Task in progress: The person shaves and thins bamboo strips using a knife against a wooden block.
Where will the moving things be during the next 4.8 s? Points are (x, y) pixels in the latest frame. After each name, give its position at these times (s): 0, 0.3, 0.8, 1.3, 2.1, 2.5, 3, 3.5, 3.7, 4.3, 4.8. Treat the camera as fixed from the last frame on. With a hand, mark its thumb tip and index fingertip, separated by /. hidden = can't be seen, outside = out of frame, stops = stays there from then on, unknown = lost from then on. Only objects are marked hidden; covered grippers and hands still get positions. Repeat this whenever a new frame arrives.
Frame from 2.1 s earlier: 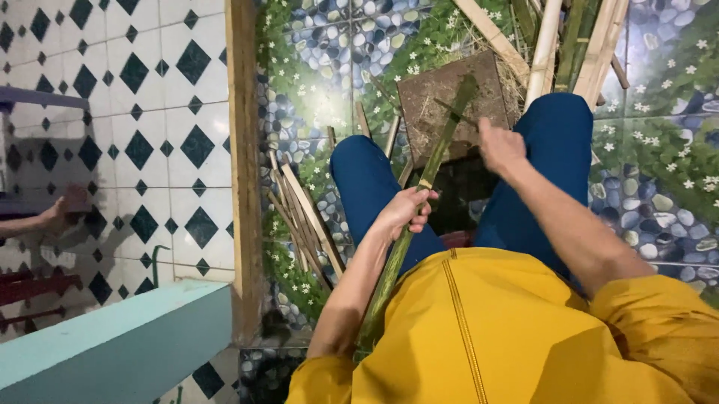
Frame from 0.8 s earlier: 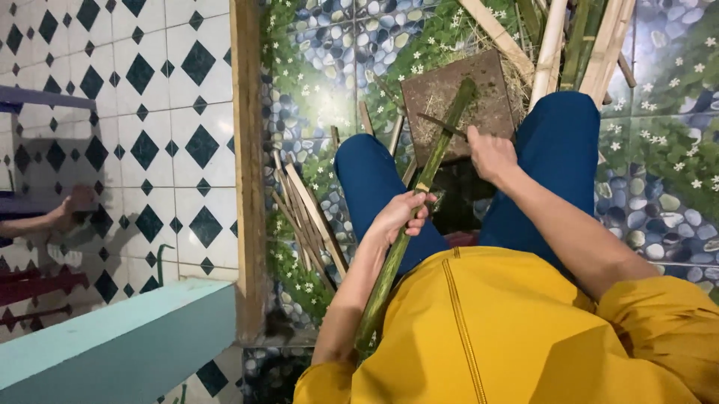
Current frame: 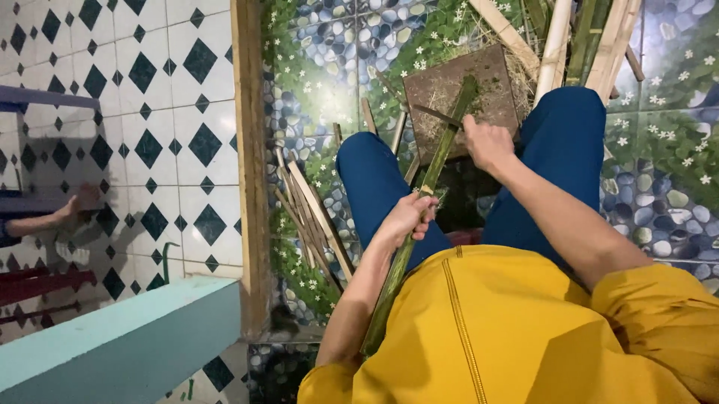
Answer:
green bamboo strip: (427, 191) (424, 192) (422, 194) (418, 192) (420, 199) stops
dark-bladed knife: (447, 119) (457, 122) (463, 113) (442, 129) (459, 107) (453, 111) (464, 104) (455, 120) (449, 124) (466, 108) (458, 124)
left hand: (425, 197)/(432, 199) (424, 197)/(433, 201) (421, 200)/(431, 203) (418, 199)/(427, 201) (419, 206)/(429, 209) stops
right hand: (477, 142)/(473, 131) (478, 139)/(475, 133) (487, 139)/(488, 128) (473, 147)/(470, 140) (483, 126)/(483, 121) (480, 130)/(479, 123) (486, 128)/(487, 119) (481, 143)/(480, 131) (477, 145)/(475, 136) (491, 127)/(492, 120) (479, 142)/(480, 134)

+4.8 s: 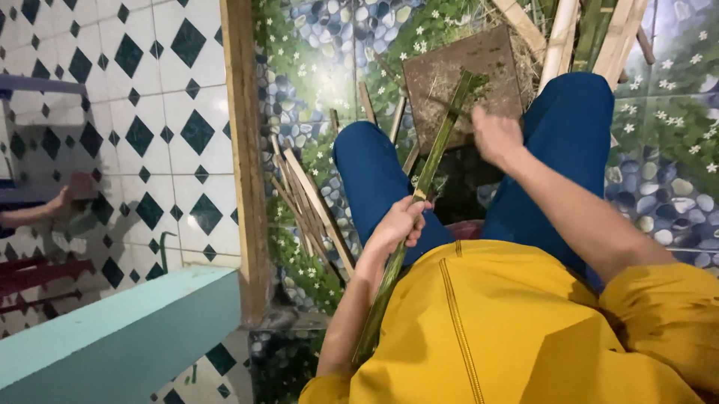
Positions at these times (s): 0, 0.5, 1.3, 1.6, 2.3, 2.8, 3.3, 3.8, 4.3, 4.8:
dark-bladed knife: (460, 112) (448, 112) (458, 104) (458, 98) (464, 94) (442, 130) (452, 101) (456, 104) (451, 120) (444, 120)
left hand: (418, 202)/(426, 204) (418, 201)/(426, 204) (415, 201)/(427, 205) (417, 201)/(428, 205) (420, 202)/(431, 202) (430, 190)/(422, 180) (433, 163)/(437, 166) (440, 153)/(441, 148) stops
right hand: (482, 131)/(482, 123) (480, 134)/(477, 122) (485, 133)/(483, 105) (482, 124)/(483, 112) (492, 120)/(491, 111) (473, 148)/(470, 141) (476, 125)/(477, 116) (484, 120)/(484, 115) (483, 139)/(482, 128) (476, 137)/(474, 130)

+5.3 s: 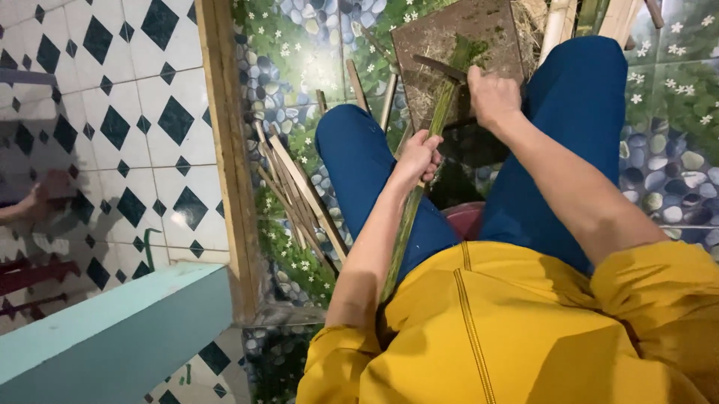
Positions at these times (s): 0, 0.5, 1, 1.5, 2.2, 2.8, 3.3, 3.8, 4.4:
dark-bladed knife: (451, 72) (473, 55) (452, 104) (467, 78) (472, 60) (456, 82) (463, 74) (457, 78) (452, 77)
left hand: (434, 136)/(438, 137) (431, 141)/(438, 143) (426, 136)/(434, 141) (425, 137)/(434, 142) (430, 149)/(437, 154) (428, 147)/(429, 146) (427, 147)/(430, 148) (428, 149)/(431, 146) (426, 150)/(431, 156)
right hand: (480, 88)/(480, 80) (490, 81)/(502, 78) (486, 124)/(487, 112) (494, 106)/(495, 98) (502, 89)/(501, 77) (488, 110)/(485, 99) (492, 99)/(491, 81) (489, 104)/(489, 94) (482, 103)/(482, 95)

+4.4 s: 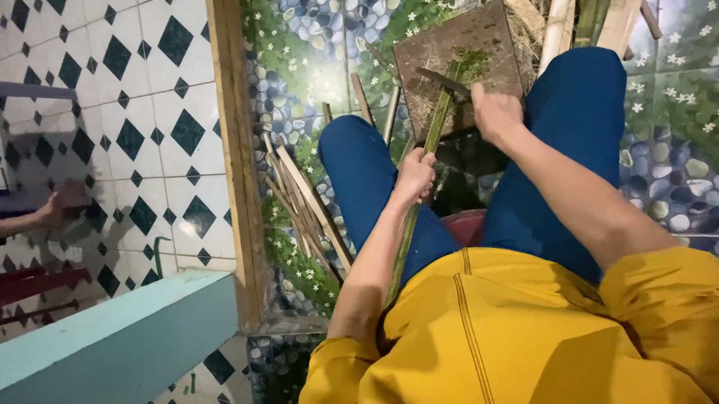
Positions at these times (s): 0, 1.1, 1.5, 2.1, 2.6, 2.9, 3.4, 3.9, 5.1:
dark-bladed knife: (453, 85) (459, 80) (455, 83) (459, 93) (458, 73) (456, 71) (459, 71) (458, 70) (450, 93)
right hand: (484, 110)/(483, 102) (491, 102)/(490, 91) (486, 106)/(484, 97) (490, 119)/(489, 107) (488, 104)/(485, 89) (483, 101)/(482, 88) (481, 104)/(482, 89) (480, 109)/(481, 87) (481, 115)/(481, 109)

